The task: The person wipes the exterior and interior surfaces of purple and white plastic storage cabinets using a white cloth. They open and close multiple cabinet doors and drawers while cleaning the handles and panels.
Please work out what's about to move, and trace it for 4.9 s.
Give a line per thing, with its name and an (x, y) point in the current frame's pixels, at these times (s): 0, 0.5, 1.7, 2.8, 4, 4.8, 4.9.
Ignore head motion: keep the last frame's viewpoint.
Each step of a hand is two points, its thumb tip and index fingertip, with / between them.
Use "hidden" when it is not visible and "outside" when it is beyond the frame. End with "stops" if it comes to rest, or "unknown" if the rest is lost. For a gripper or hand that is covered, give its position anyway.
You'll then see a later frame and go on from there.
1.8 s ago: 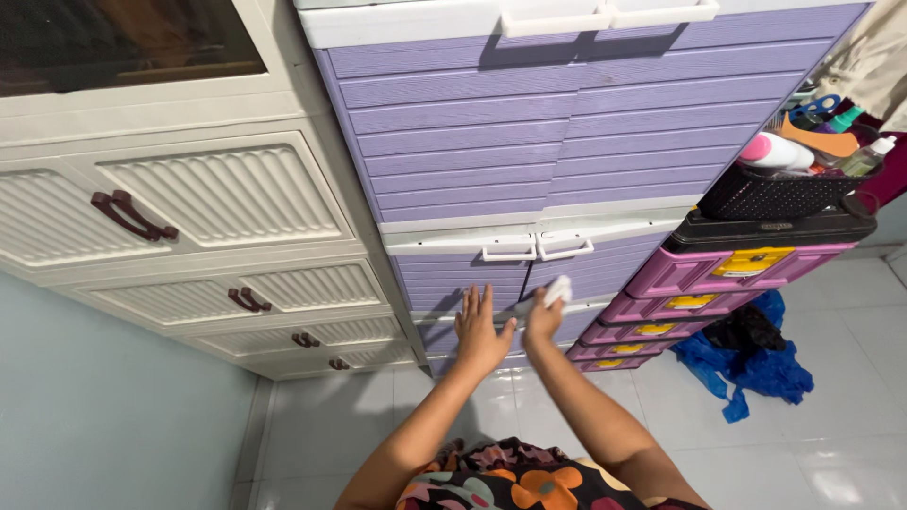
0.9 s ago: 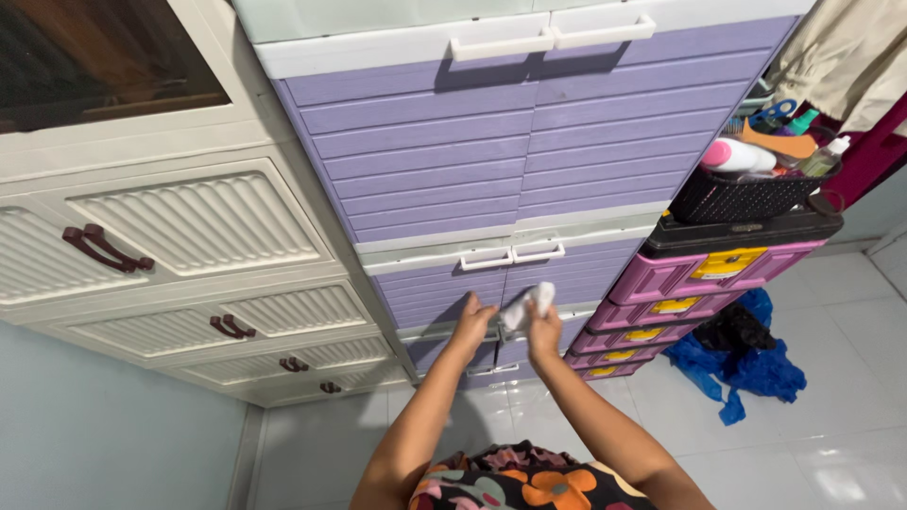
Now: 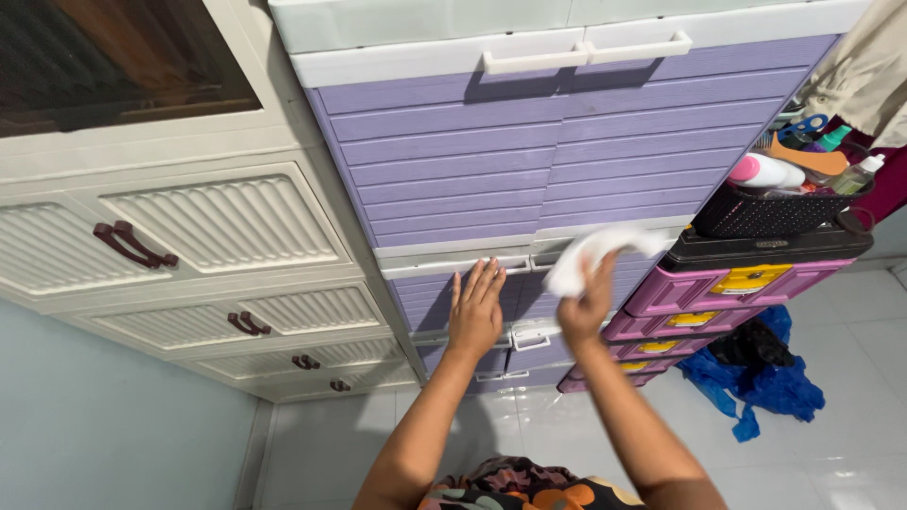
white cloth: (595, 255) (588, 222) (521, 306) (337, 236) (328, 245) (213, 252) (243, 262)
left hand: (493, 301)/(504, 272) (503, 301)/(503, 270) (506, 308)/(494, 266) (310, 420)/(285, 382) (246, 307)/(216, 273) (165, 257)/(106, 234) (149, 258)/(93, 237)
right hand: (579, 280)/(583, 254) (555, 242)/(556, 212) (509, 340)/(497, 316) (329, 257)/(312, 236) (320, 260)/(307, 237) (208, 269)/(181, 248) (230, 275)/(206, 254)

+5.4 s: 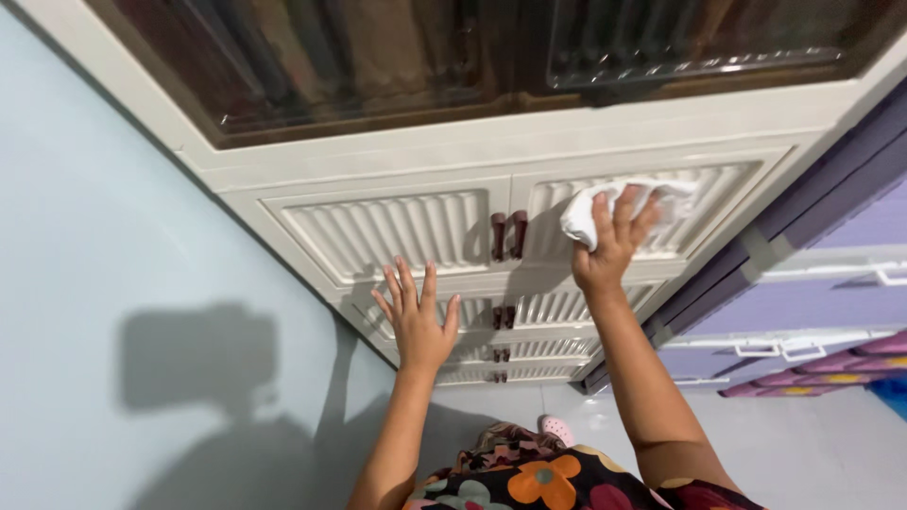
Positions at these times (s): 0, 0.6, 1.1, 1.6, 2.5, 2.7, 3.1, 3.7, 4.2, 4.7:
white cloth: (621, 208) (593, 294) (581, 313) (589, 302) (616, 317) (598, 326) (626, 304) (555, 324) (554, 318) (582, 287)
left hand: (456, 297)/(431, 262) (435, 319)/(423, 274) (417, 320)/(424, 278) (417, 324)/(419, 282) (444, 325)/(421, 284) (463, 326)/(435, 288) (476, 370)/(473, 328) (501, 360)/(491, 327) (503, 322)/(484, 314) (517, 285)/(503, 275)
right hand: (581, 222)/(597, 195) (576, 316)/(575, 284) (585, 302)/(580, 295) (595, 291)/(592, 280) (617, 306)/(613, 301) (598, 317)/(596, 310) (612, 313)/(627, 294) (557, 349)/(532, 319) (544, 332)/(535, 313) (553, 316)/(560, 269)

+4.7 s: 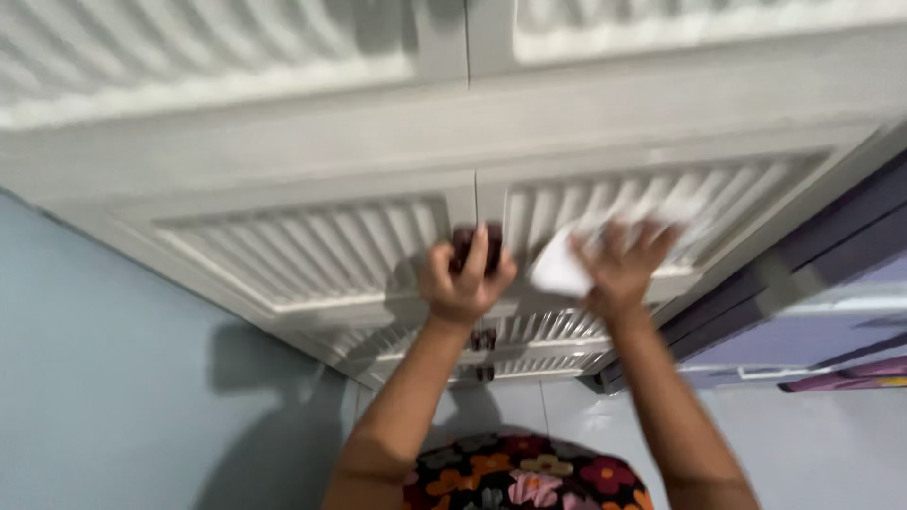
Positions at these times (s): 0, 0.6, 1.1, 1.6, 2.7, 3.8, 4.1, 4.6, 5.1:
white cloth: (602, 255) (534, 311) (562, 305) (606, 302) (619, 391) (589, 391) (589, 383) (591, 399) (655, 409)
cream ribbed cabinet door with brown handle: (550, 327) (550, 327) (550, 327) (596, 357) (636, 411) (630, 384) (630, 384) (630, 384) (638, 387)
cream ribbed cabinet door with brown handle: (383, 341) (383, 341) (383, 341) (383, 341) (383, 341) (380, 338) (397, 362) (332, 435) (332, 435)
left hand: (504, 253)/(485, 234) (505, 268)/(492, 244) (517, 326)/(496, 321) (507, 315)/(490, 328) (574, 418)/(557, 386) (522, 323)/(506, 294) (545, 344)/(498, 308) (553, 451)/(541, 394) (582, 458)/(580, 448)
right hand: (557, 300)/(570, 229) (514, 331)/(500, 307) (569, 329)/(533, 306) (610, 311)/(578, 296) (607, 424)/(609, 405) (581, 423)/(579, 408) (577, 413)/(579, 397) (573, 441)/(570, 417) (635, 421)/(653, 398)

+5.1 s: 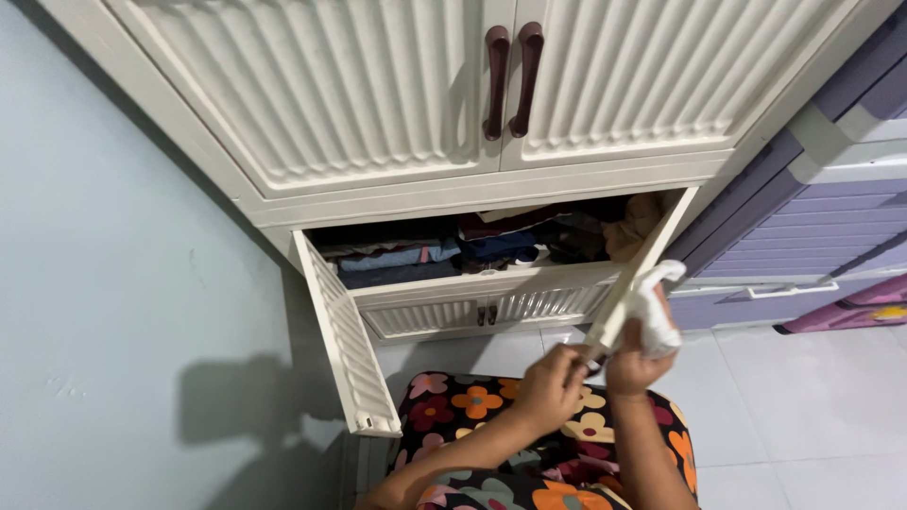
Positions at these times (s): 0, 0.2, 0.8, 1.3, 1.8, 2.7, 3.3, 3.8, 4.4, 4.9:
white cloth: (653, 307) (689, 331) (707, 320) (582, 344) (588, 322) (537, 264) (527, 270) (606, 265) (614, 273) (714, 203)
cream ribbed cabinet door with brown handle: (638, 276) (647, 283) (661, 291) (629, 257) (600, 225) (595, 224) (586, 224) stops
left hand: (586, 365)/(584, 356) (612, 387)/(621, 371) (630, 380)/(648, 344) (582, 341)/(564, 299) (519, 259)/(496, 243) (516, 250)/(500, 238) (501, 263)/(494, 241) (495, 264)/(487, 243) (457, 361)/(440, 343) (461, 367)/(437, 335)
right hand: (635, 321)/(651, 297) (674, 338)/(682, 322) (700, 347)/(703, 327) (572, 360)/(568, 342) (584, 343)/(582, 323) (547, 272)/(529, 249) (526, 276)/(514, 265) (606, 286)/(599, 258) (621, 297)/(609, 267) (680, 211)/(707, 194)

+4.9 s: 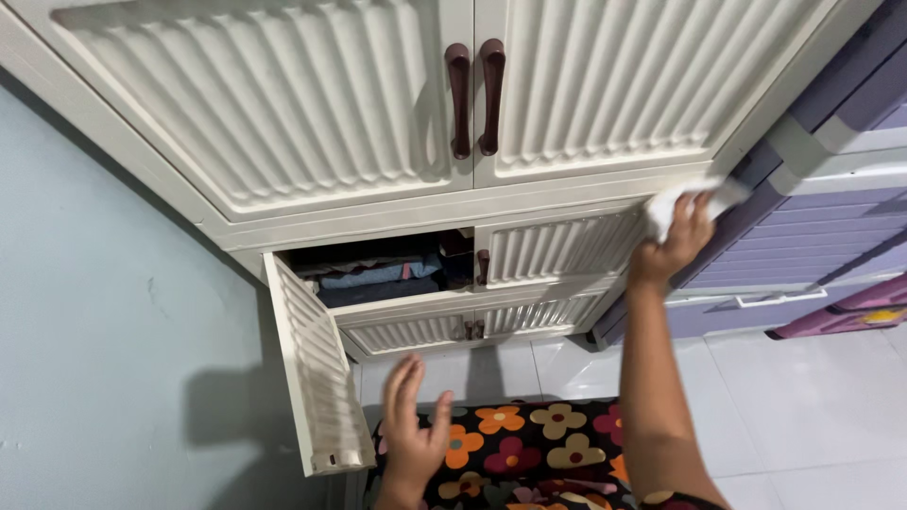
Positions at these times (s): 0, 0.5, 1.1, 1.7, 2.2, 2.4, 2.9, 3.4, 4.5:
white cloth: (690, 205) (659, 221) (566, 228) (349, 278) (277, 292) (185, 295) (311, 339) (385, 370) (434, 394)
cream ribbed cabinet door with brown handle: (319, 366) (305, 356) (377, 279) stops
left hand: (445, 389)/(417, 358) (326, 371)/(284, 353) (438, 286)/(411, 251) (305, 334)/(301, 325) (175, 404)/(162, 397) (196, 411)/(184, 403) (201, 412)/(185, 401) (216, 401)/(202, 393) (434, 394)/(422, 352)
right hand: (658, 215)/(682, 197) (640, 242)/(652, 216) (558, 244)/(553, 228) (364, 303)/(332, 297) (284, 262)/(237, 266) (165, 251)/(133, 219) (326, 313)/(293, 304) (387, 322)/(369, 321) (449, 358)/(437, 351)

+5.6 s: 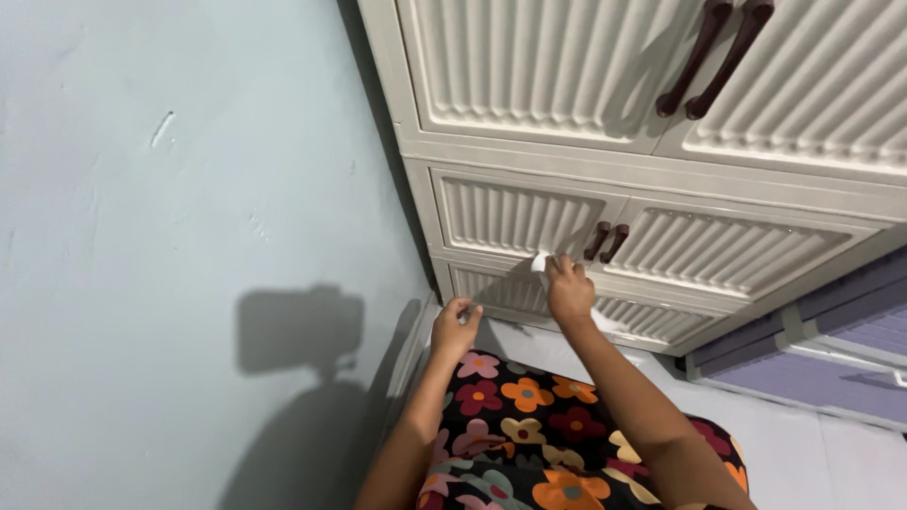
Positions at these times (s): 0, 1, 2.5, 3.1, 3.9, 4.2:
white cloth: (556, 276) (531, 281) (460, 256) (441, 234) (554, 270) (480, 226)
left hand: (480, 307)/(469, 299) (480, 287)/(449, 252) (433, 239)/(424, 189) (434, 237)/(426, 190) (485, 300)/(480, 254) (481, 298)/(476, 258)
right hand: (556, 276)/(550, 259) (525, 283)/(520, 274) (462, 275)/(454, 248) (446, 247)/(436, 224) (566, 283)/(560, 256) (467, 230)/(468, 212)

